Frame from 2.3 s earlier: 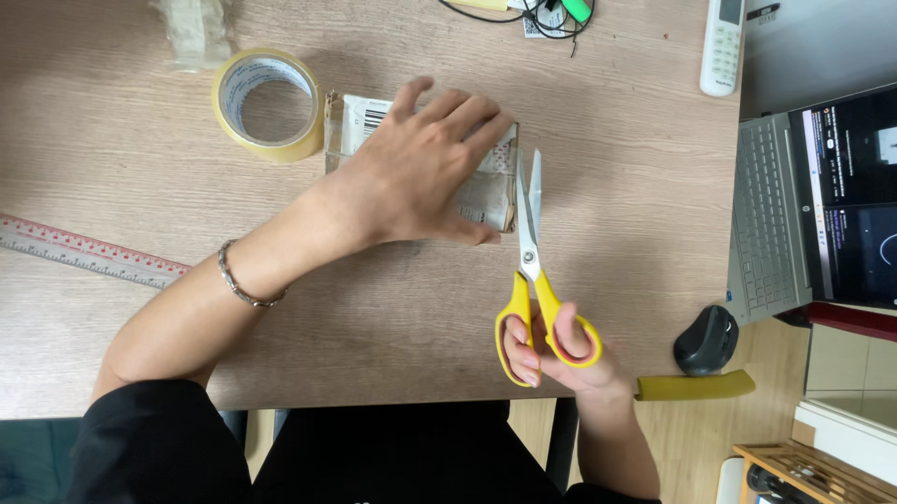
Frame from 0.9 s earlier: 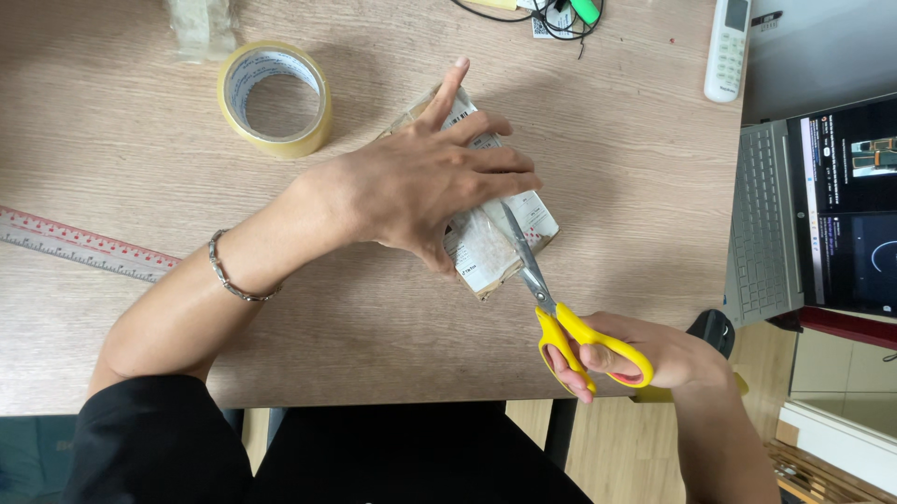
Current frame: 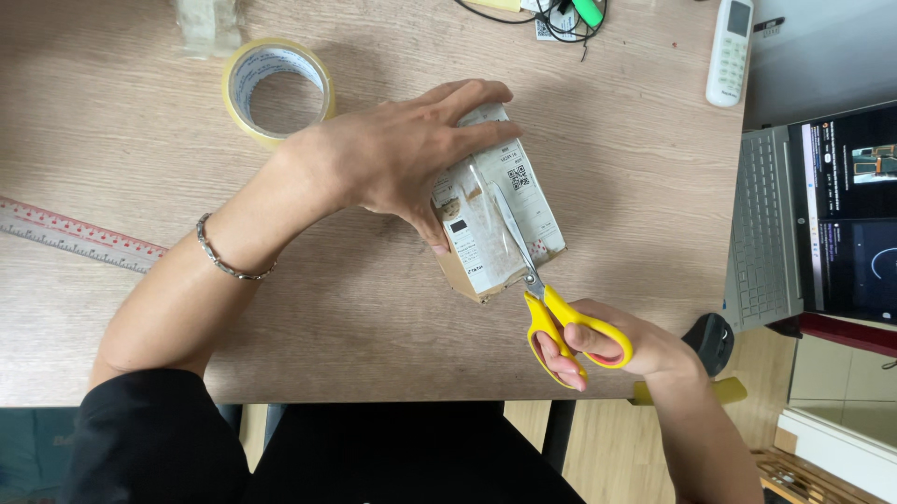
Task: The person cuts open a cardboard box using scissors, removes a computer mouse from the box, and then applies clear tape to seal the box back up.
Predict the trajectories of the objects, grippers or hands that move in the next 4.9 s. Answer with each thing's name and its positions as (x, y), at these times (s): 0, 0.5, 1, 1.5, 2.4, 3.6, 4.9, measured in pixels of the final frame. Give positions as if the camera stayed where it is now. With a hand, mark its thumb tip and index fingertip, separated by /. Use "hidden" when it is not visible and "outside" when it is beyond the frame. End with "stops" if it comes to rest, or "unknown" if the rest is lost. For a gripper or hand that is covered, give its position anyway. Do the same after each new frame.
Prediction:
small cardboard box: (481, 203) (485, 204) (484, 203) (491, 205) (452, 100) (498, 204) (498, 186)
yellow-handled scissors: (537, 288) (541, 279) (536, 276) (542, 263) (638, 263) (601, 364) (569, 301)
left hand: (430, 254)/(521, 133) (436, 254)/(521, 134) (435, 256)/(523, 138) (443, 257)/(526, 140) (471, 186)/(431, 14) (471, 298)/(551, 173) (483, 270)/(543, 152)
right hand: (560, 337)/(572, 368) (581, 318)/(574, 360) (540, 324)/(581, 358) (558, 300)/(588, 346) (660, 322)/(621, 335) (664, 435)/(588, 423) (597, 352)/(572, 369)

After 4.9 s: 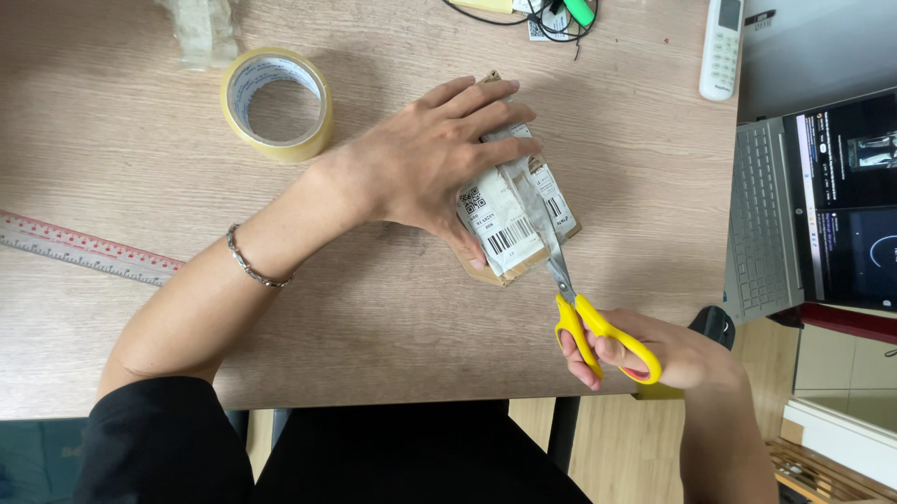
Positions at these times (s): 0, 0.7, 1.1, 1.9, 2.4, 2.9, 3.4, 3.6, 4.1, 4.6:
small cardboard box: (496, 185) (497, 186) (494, 183) (495, 188) (501, 187) (482, 205) (492, 184) (503, 180) (500, 170) (485, 165)
yellow-handled scissors: (569, 295) (568, 290) (559, 281) (584, 301) (613, 200) (580, 182) (569, 172) stops
left hand: (483, 268)/(539, 149) (480, 271)/(538, 148) (478, 268)/(538, 148) (473, 271)/(537, 163) (462, 232)/(503, 165) (478, 267)/(507, 240) (502, 308)/(519, 240) (477, 223)/(504, 189) (502, 240)/(450, 150) (396, 187)/(340, 142)
right hand: (599, 345)/(574, 364) (586, 340)/(591, 361) (563, 336)/(595, 352) (602, 365)/(613, 382) (613, 242)/(636, 271) (592, 231)/(595, 186) (587, 124)/(571, 144) (593, 116)/(592, 152) (552, 174)/(624, 99) (583, 173)/(608, 99)

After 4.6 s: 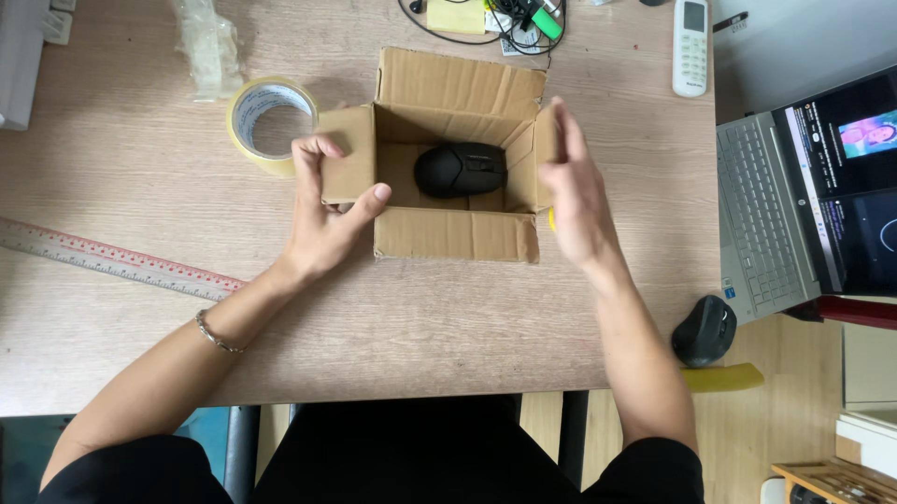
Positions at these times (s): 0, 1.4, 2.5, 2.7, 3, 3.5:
small cardboard box: (454, 158) (458, 167) (470, 243) (471, 241) (468, 243) (481, 215)
black computer mouse: (460, 169) (444, 181) (556, 75) (557, 87) (555, 95) (555, 95)
left hand: (378, 184)/(327, 148) (395, 237)/(347, 108) (392, 284)/(392, 157) (391, 282)/(390, 155) (371, 300)/(349, 145) (365, 192)/(382, 184)
right hand: (544, 158)/(566, 93) (471, 199)/(438, 162) (548, 105)/(559, 29) (549, 115)/(557, 51) (556, 126)/(582, 44) (602, 238)/(582, 243)

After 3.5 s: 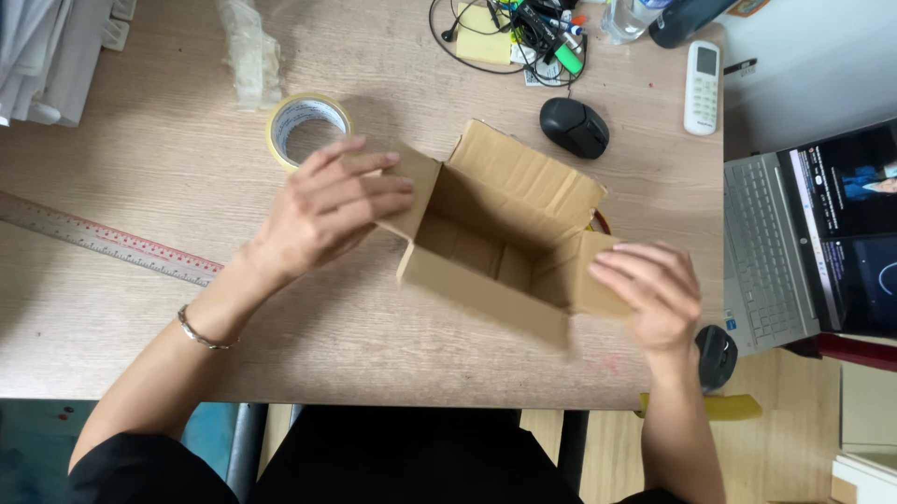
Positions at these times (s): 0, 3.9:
small cardboard box: (498, 238) (462, 188)

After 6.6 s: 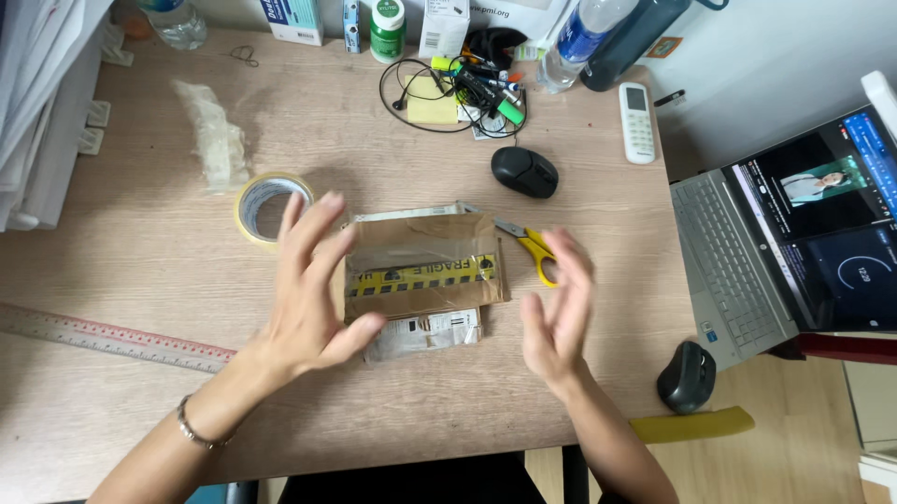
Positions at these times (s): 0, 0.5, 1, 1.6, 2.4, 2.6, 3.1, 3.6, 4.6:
yellow-handled scissors: (526, 235) (526, 235) (526, 235) (526, 235) (537, 234) (557, 253) (525, 353) (539, 361) (506, 341)
left hand: (372, 330)/(351, 240) (417, 338)/(422, 226) (388, 332)/(397, 222) (466, 341)/(458, 211) (489, 316)/(486, 207) (489, 315)/(485, 201) stops
right hand: (537, 297)/(564, 253) (463, 283)/(486, 211) (461, 305)/(484, 219) (546, 272)/(547, 251) (558, 271)/(561, 259) (551, 302)/(539, 302) (565, 400)/(530, 409) (607, 401)/(542, 428) (535, 388)/(511, 408)

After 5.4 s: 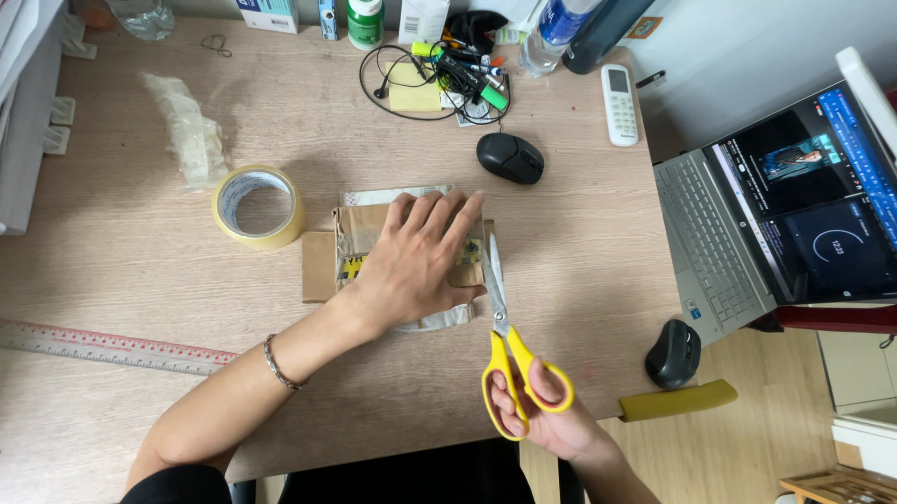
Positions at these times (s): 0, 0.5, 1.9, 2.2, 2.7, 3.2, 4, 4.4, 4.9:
small cardboard box: (409, 255) (409, 254) (432, 239) (395, 255) (407, 264) stops
yellow-handled scissors: (502, 325) (500, 323) (551, 307) (547, 307) (512, 336) (521, 348) (519, 343) (499, 334) (499, 321)
left hand: (484, 297)/(482, 194) (484, 297)/(479, 193) (438, 333)/(498, 298) (452, 304)/(411, 297) (447, 294)/(458, 187) (428, 313)/(465, 197) (429, 315)/(470, 202) stops
right hand: (541, 365)/(505, 392) (536, 361)/(507, 388) (577, 343)/(549, 365) (569, 346)/(545, 365) (545, 385)/(520, 395) (577, 383)/(524, 421) (573, 379)/(525, 419) (536, 381)/(512, 406) (539, 361)/(507, 392)

